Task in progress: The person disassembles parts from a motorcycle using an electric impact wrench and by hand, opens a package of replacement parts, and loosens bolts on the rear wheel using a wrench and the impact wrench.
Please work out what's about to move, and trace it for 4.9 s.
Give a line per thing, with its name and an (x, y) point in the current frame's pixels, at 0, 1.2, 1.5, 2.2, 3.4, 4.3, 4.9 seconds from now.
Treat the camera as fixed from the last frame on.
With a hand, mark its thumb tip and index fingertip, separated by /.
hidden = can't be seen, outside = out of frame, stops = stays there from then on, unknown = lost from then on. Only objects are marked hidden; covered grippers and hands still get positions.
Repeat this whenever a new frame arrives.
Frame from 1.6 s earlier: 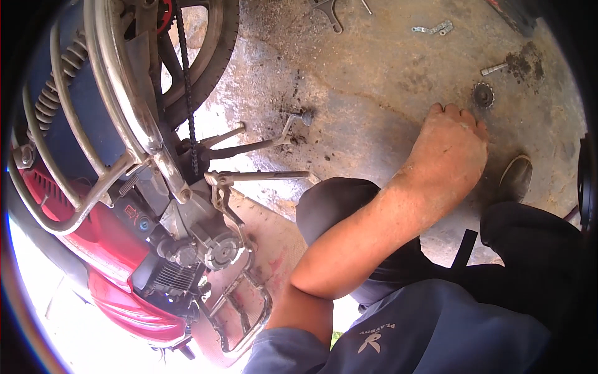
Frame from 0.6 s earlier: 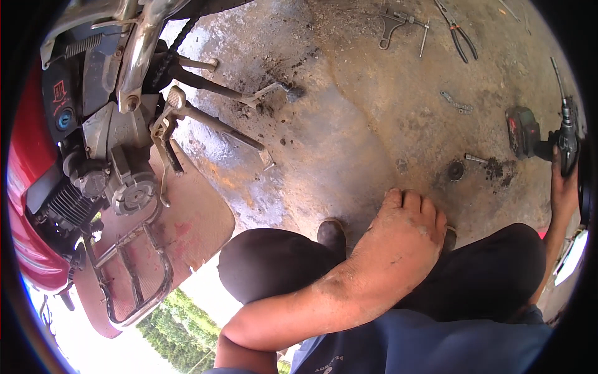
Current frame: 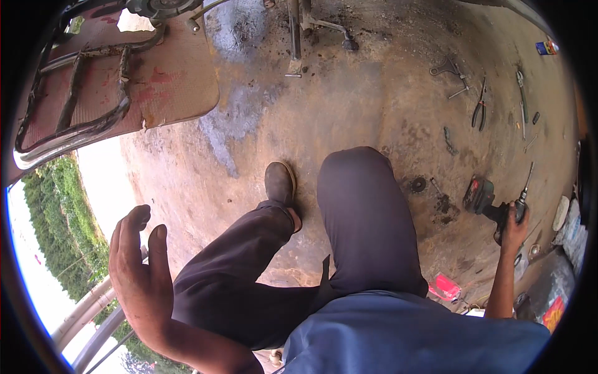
cordless impact wrench: (501, 211) (504, 211) (504, 209) (506, 203) (507, 227) (504, 236) (504, 236)
metal chain breaker tool: (450, 71) (450, 71) (450, 71) (450, 71) (450, 71) (445, 69) (523, 178)
left hand: (158, 227)/(146, 207) (155, 202)/(159, 196) (167, 185)/(172, 180) (300, 116)/(299, 110) unknown
right hand: (514, 206)/(520, 205) (511, 207)/(522, 205) (508, 207)/(520, 205) (507, 206)/(519, 205) (506, 227)/(516, 225) (444, 79)/(450, 78) (458, 166)/(476, 164)

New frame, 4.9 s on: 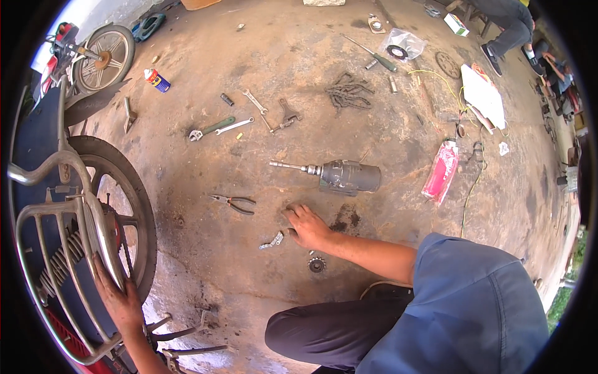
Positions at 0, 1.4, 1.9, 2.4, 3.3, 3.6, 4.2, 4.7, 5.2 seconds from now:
small silver chain piece: (273, 241) (274, 210) (295, 159) (295, 159) hidden hidden hidden hidden hidden
long steel socket: (315, 248) (315, 248) (314, 248) (289, 190) hidden hidden hidden hidden hidden
red plastic package: (441, 171) (441, 171) (441, 171) (441, 171) (449, 171) (436, 174) (470, 181) stops
left hand: (122, 284)/(95, 255) (120, 279)/(94, 251) (111, 269)/(89, 249) (113, 269)/(91, 248) (125, 271)/(93, 252) (126, 271)/(95, 250) (115, 272)/(92, 250) (115, 275)/(90, 253) (129, 268)/(98, 248)
right hand: (292, 230)/(285, 208) (285, 215)/(282, 210) (325, 246)/(319, 241) (306, 207)/(302, 200) (433, 191)/(440, 179) (437, 187)/(437, 182) (427, 245)/(431, 226) (409, 260)/(417, 232) (414, 247)/(417, 232)

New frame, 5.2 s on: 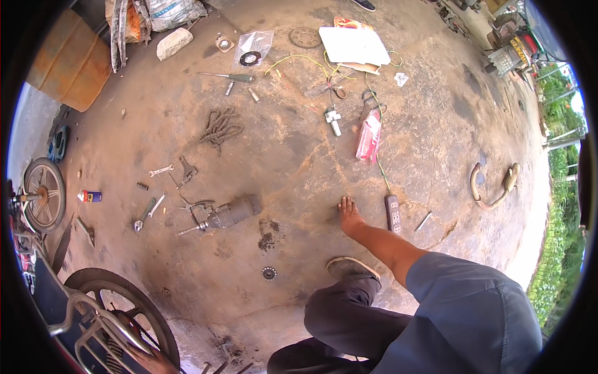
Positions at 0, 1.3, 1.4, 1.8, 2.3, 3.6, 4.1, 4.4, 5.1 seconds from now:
small dark bolt: hidden hidden hidden hidden hidden outside (394, 371) (399, 359) outside
left hand: (151, 346)/(128, 344) (486, 350)/(481, 347) (500, 340)/(496, 338) (494, 342)/(488, 340) (508, 303)/(502, 301) outside (393, 370)/(395, 371) (398, 357)/(397, 356) outside
right hand: (344, 218)/(340, 204) (527, 184)/(526, 185) (528, 179)/(525, 179) (523, 163)/(519, 164) (525, 139)/(525, 140) (525, 281)/(522, 278) (448, 366)/(446, 364) (431, 366)/(431, 362) (367, 357)/(366, 353)

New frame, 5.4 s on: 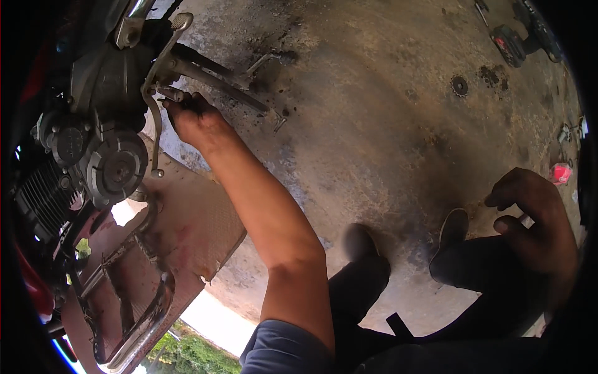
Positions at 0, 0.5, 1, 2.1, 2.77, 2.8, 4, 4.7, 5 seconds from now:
cordless impact wrench: (531, 37) (531, 37) (531, 37) (531, 37) (531, 37) (541, 37) (250, 122) (238, 117) (234, 115)
left hand: (168, 99)/(173, 96) (151, 87)/(150, 80) (162, 87)/(158, 83) (155, 94)/(158, 88) (303, 37)/(296, 43) (327, 32)/(319, 37) (201, 97)/(209, 87) (192, 96)/(192, 85) (185, 96)/(189, 84)
right hand: (505, 228)/(505, 200) (467, 203)/(456, 155) (459, 193)/(442, 146) (465, 179)/(451, 134) (514, 69)/(534, 63) (517, 60)/(532, 55) (260, 145)/(255, 120) (231, 143)/(218, 109) (229, 142)/(217, 114)

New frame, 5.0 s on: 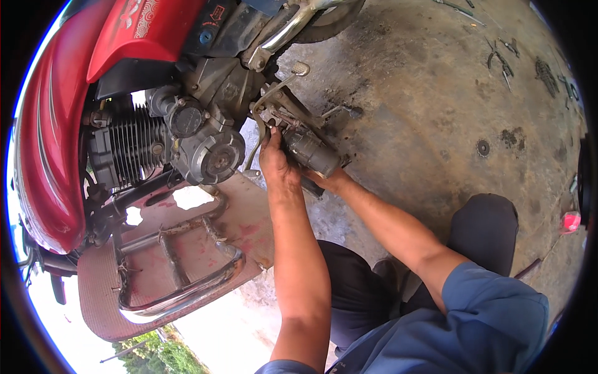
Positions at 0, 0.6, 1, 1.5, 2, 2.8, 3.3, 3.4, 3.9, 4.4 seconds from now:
left hand: (274, 127)/(277, 119) (270, 129)/(279, 127) (275, 126)/(283, 122) (302, 156)/(300, 140) (334, 163)/(313, 149) (332, 146)/(299, 140) (331, 145)/(303, 139) (331, 146)/(303, 139) (327, 148)/(303, 142) (323, 145)/(301, 141)
right hand: (298, 172)/(293, 148) (292, 172)/(291, 149) (294, 162)/(288, 139) (310, 163)/(306, 143) (307, 179)/(303, 135) (343, 126)/(347, 118) (266, 129)/(269, 80) (269, 122)/(272, 83) (270, 120)/(270, 88) (266, 116)/(265, 80)

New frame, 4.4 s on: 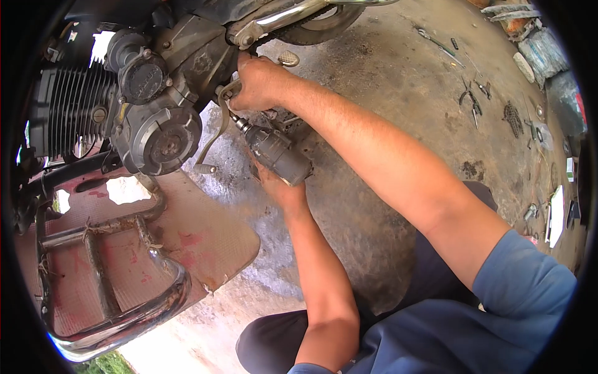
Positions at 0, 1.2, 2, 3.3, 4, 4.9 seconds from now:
cordless impact wrench: (277, 155) (254, 179) (295, 193) (251, 84) (234, 109) (258, 103)
left hand: (289, 151)/(266, 142) (283, 155)/(275, 148) (296, 181)/(273, 169) (272, 96)/(251, 89) (260, 103)/(224, 95) (277, 103)/(254, 100)
right hand: (235, 104)/(245, 65) (245, 134)/(243, 111) (254, 154)/(257, 156) (184, 46)/(195, 61) (174, 54)/(176, 72) (174, 65)/(189, 78)

